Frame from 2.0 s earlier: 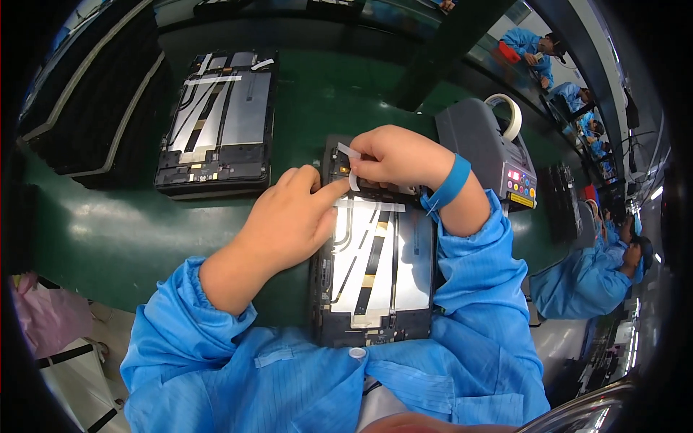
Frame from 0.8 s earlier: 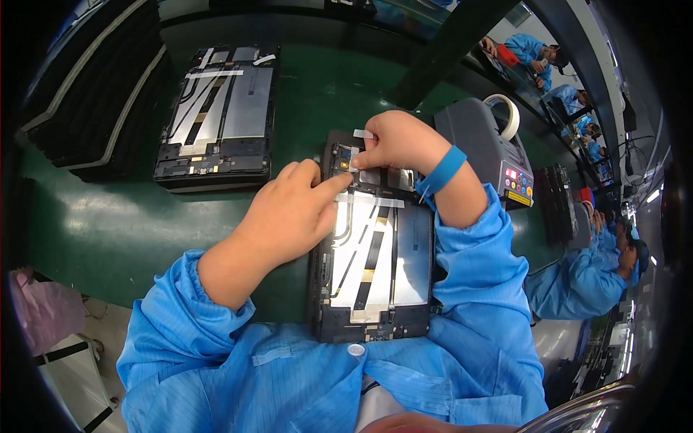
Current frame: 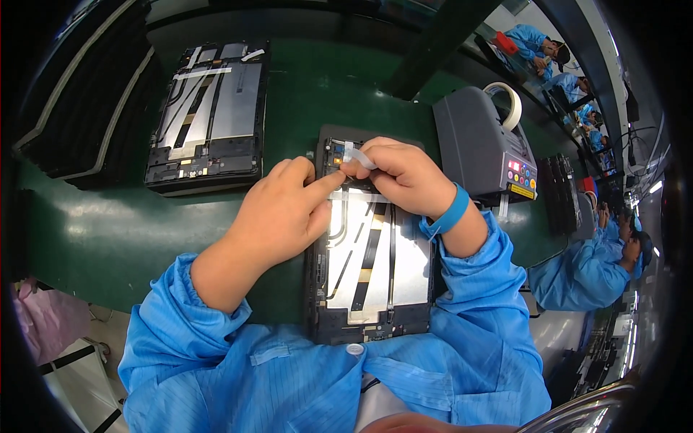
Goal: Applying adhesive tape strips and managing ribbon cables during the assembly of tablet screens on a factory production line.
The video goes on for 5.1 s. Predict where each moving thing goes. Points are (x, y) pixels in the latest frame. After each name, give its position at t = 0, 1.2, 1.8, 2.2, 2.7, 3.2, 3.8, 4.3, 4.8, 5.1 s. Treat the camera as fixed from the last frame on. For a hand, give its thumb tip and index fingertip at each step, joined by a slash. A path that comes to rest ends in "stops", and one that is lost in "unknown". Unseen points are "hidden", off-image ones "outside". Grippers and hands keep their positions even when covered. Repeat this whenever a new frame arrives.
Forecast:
tablet screen assembly: (371, 239) (371, 239) (371, 239) (357, 247) (348, 256) (350, 264) (350, 264) (350, 264) (353, 252) (353, 253)
short white tape strip: (348, 153) (194, 48) stops
short white tape strip: (363, 159) hidden hidden (406, 207) (406, 187) (388, 140) (364, 189) (362, 190) (257, 47) (257, 47)
left hand: (317, 205)/(335, 175) (342, 224)/(348, 181) (376, 265)/(369, 256) (422, 206)/(434, 184) (379, 224)/(394, 202) (375, 220)/(393, 200) (373, 199)/(383, 192) (376, 200)/(379, 187) (309, 266)/(281, 190) (318, 308)/(286, 213)
right hand: (380, 175)/(355, 173) (375, 233)/(377, 231) (391, 264)/(396, 256) (400, 252)/(423, 225) (405, 244)/(429, 210) (394, 193)/(404, 158) (397, 192)/(400, 194) (389, 197)/(401, 195) (395, 286)/(414, 240) (376, 306)/(408, 242)

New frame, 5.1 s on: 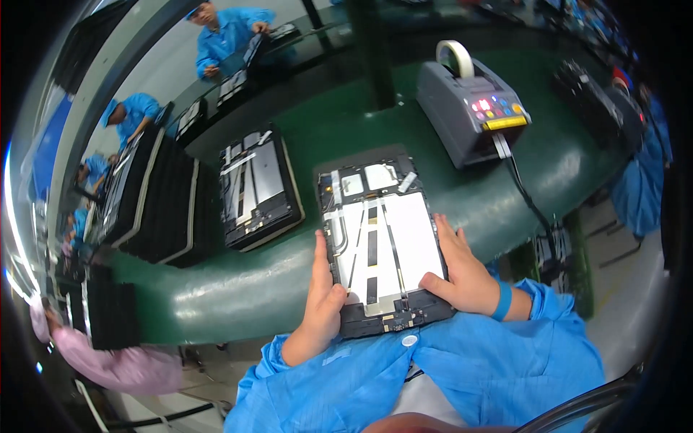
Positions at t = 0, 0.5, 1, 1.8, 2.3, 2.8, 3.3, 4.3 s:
tablet screen assembly: (381, 245) (247, 162) (258, 178) (252, 176) stops
short white tape strip: hidden hidden hidden (497, 146) (496, 143) (400, 266) (390, 252) (344, 173)
short white tape strip: hidden hidden hidden (503, 146) (503, 142) (406, 263) (408, 238) (357, 161)
left hand: (342, 286)/(322, 233) (178, 178)/(205, 162) (202, 185)/(225, 174) (253, 241)/(243, 205) (262, 224)/(236, 199) (406, 282)/(408, 263) (393, 265)/(397, 258) (364, 233)/(350, 208)
right hand: (416, 283)/(433, 221) (276, 166)/(280, 133) (276, 179)/(287, 152) (522, 188)/(516, 181) (501, 148)/(494, 158) (415, 272)/(419, 272) (413, 256)/(412, 249) (377, 204)/(366, 171)

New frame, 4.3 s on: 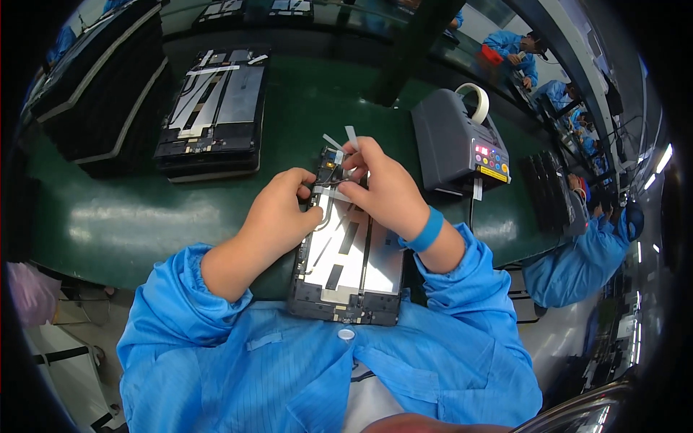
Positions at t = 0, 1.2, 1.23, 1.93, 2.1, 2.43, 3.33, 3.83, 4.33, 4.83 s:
short white tape strip: (332, 142) (332, 148) (332, 147) (338, 159) (341, 165) (341, 178) (339, 165) (337, 161) (340, 165) (343, 170)
short white tape strip: (352, 137) (343, 132) (343, 131) (336, 135) (337, 154) (347, 151) (355, 123) (350, 154) (346, 162) (374, 190)
left hand: (315, 212)/(309, 180) (315, 213)/(325, 176) (314, 214)/(326, 176) (315, 215)/(321, 181) (316, 216)/(323, 182) (315, 215)/(326, 182) (314, 214)/(327, 181) (315, 212)/(327, 179) (312, 213)/(328, 184) (319, 239)/(331, 201)
right hand: (344, 188)/(348, 151) (344, 173)/(348, 152) (344, 174)/(348, 152) (335, 177)/(339, 163) (339, 177)/(342, 167) (344, 168)/(345, 172) (352, 162)/(352, 151) (359, 188)/(340, 169) (351, 201)/(339, 170) (355, 258)/(357, 255)

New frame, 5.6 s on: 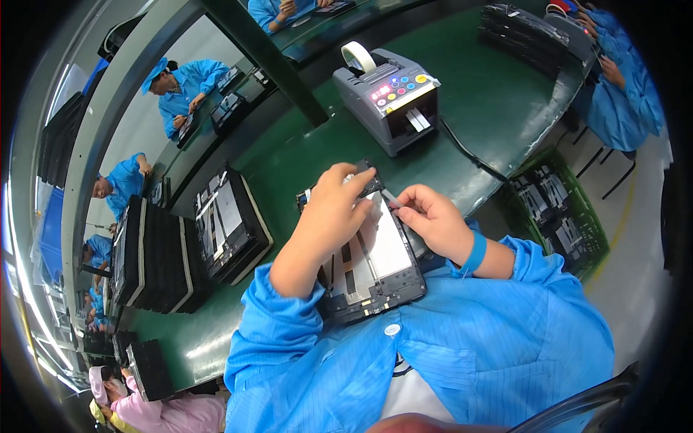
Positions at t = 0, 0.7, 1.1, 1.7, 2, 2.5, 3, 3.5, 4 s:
tablet screen assembly: (362, 245) (362, 245) (363, 244) (359, 247) (352, 262) (347, 258) stops
short white tape strip: (394, 204) (360, 162) (362, 158) (355, 180) (352, 190) (347, 206) (347, 201) (353, 201) (210, 175)
left hand: (363, 200)/(365, 176) (357, 208)/(359, 187) (358, 206)/(361, 185) (352, 211)/(352, 189) (338, 221)/(339, 202) (334, 216)/(338, 202) (343, 207)/(339, 202) (343, 209)/(339, 201) (334, 232)/(318, 203)
right hand: (396, 213)/(394, 209) (391, 185)/(371, 164) (390, 186)/(371, 166) (378, 226)/(378, 184) (360, 199)/(359, 186) (348, 199)/(353, 195) (355, 200)/(361, 197) (353, 196)/(362, 193) (356, 189)/(366, 185)

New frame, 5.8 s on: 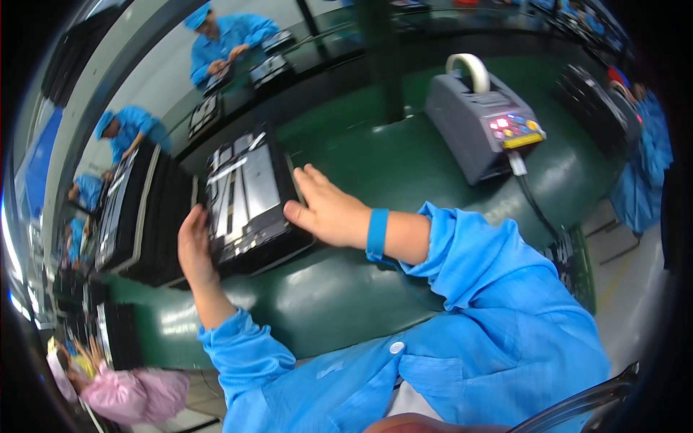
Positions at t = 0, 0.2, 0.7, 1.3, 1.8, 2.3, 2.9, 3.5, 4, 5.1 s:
stack of tablet screen assemblies: (596, 106) (596, 106) (596, 106) (581, 107) (576, 120) (567, 124) (551, 161) (568, 149) (474, 128) (380, 246)
left hand: (180, 227)/(195, 210) (203, 236)/(201, 229) (434, 285)/(448, 271) (481, 292)/(484, 264) (453, 283)/(467, 275) (483, 281)/(479, 260) (517, 125)/(521, 141) (551, 116)/(553, 118) (444, 83)/(447, 75) (281, 235)/(312, 226)
right hand: (284, 209)/(302, 171) (356, 255)/(344, 216) (593, 171)/(592, 167) (624, 137)/(612, 130) (614, 122)/(600, 122) (604, 129)/(588, 129) (603, 167)/(581, 159) (630, 190)/(615, 161) (650, 208)/(597, 127) (472, 192)/(440, 177)

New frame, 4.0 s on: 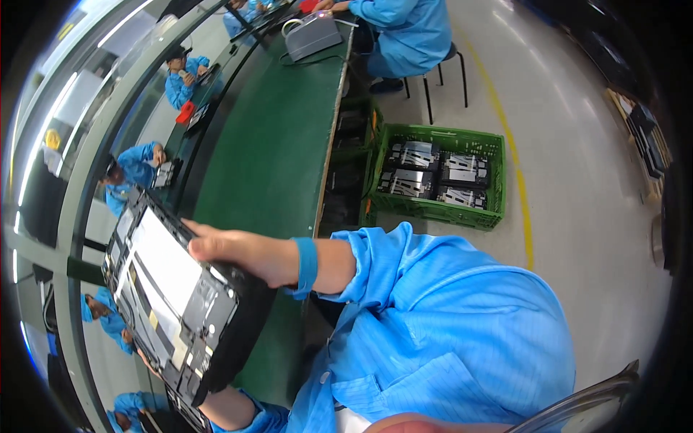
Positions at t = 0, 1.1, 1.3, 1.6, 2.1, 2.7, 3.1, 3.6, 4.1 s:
stack of tablet screen assemblies: (182, 298) (252, 366) (254, 366) (259, 372) (261, 367) (259, 352) (259, 357) (253, 368) (254, 370)
left hand: (148, 315)/(156, 289) (219, 402)/(228, 384) (214, 391)/(210, 379) (218, 387)/(221, 372) (229, 391)/(239, 371) (231, 387)/(237, 367) (238, 387)/(245, 368) (250, 396)/(265, 382) (261, 401)/(277, 388)
right hand: (189, 243)/(173, 232) (219, 317)/(218, 316) (193, 309)/(200, 300) (196, 325)/(203, 304) (202, 313)/(211, 303) (240, 312)/(242, 314) (246, 330)/(247, 315) (247, 334)/(251, 320) (253, 344)/(258, 326)

